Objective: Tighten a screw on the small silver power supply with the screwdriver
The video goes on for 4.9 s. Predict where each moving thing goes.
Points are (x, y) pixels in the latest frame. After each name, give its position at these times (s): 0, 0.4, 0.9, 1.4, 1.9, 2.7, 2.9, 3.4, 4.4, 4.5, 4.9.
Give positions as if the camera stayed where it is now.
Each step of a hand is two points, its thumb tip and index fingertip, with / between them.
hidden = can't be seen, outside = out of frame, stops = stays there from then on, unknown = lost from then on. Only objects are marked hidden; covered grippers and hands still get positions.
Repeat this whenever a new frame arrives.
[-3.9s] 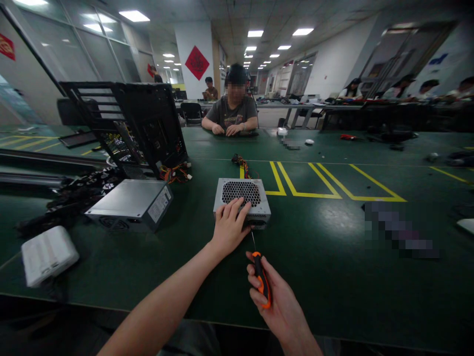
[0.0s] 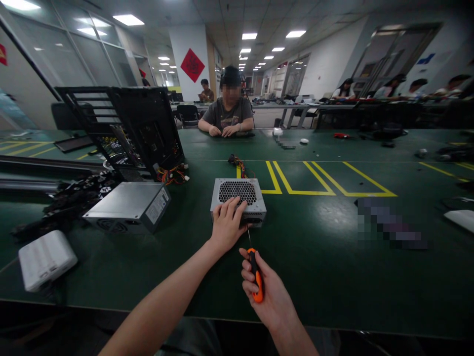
right hand: (255, 252)/(244, 251) (254, 255)/(246, 255) (253, 256)/(247, 254) (255, 255)/(249, 254) (253, 255)/(251, 256) (256, 254)/(248, 256) (256, 255)/(249, 258) (257, 259)/(250, 259) (258, 256)/(251, 262) stops

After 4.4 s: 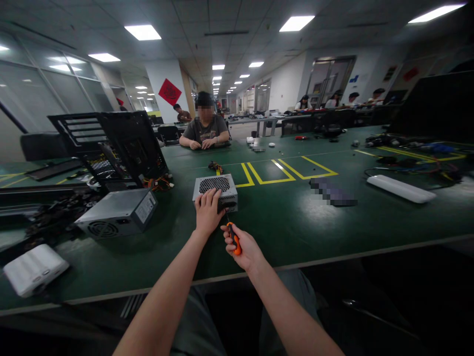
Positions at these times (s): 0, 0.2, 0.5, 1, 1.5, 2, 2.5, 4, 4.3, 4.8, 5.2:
right hand: (232, 225)/(226, 227) (229, 225)/(229, 228) (231, 224)/(227, 228) (228, 242)/(234, 226) (235, 235)/(230, 227) (235, 234)/(230, 227) (236, 234)/(230, 227) (236, 234)/(230, 228) (236, 235)/(230, 228) (235, 238)/(230, 228) (236, 241)/(229, 227)

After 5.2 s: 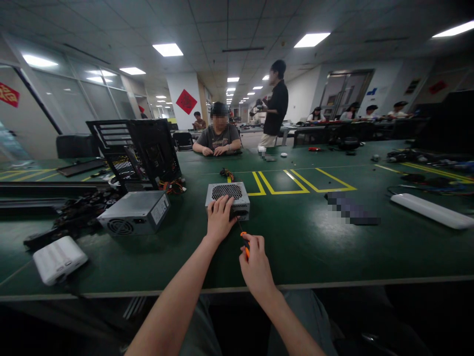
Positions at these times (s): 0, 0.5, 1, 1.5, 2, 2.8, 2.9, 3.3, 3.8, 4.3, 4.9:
right hand: (248, 252)/(242, 237) (245, 248)/(242, 236) (245, 252)/(241, 238) (243, 245)/(241, 237) (247, 243)/(244, 235) (249, 239)/(247, 240) (244, 238)/(247, 239) (245, 236)/(243, 239) (240, 235)/(242, 240) (240, 255)/(246, 234) (239, 252)/(229, 247)

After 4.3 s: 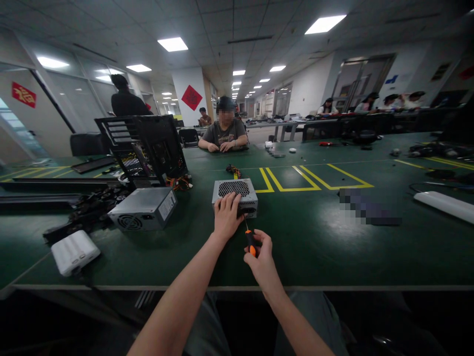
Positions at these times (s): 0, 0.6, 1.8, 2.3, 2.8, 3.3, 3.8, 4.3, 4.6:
right hand: (248, 254)/(254, 233) (247, 251)/(237, 245) (246, 265)/(237, 249) (246, 267)/(239, 250) (244, 270)/(243, 253) (244, 268)/(243, 252) (249, 257)/(248, 253) (251, 255)/(244, 249) (246, 262)/(239, 247)

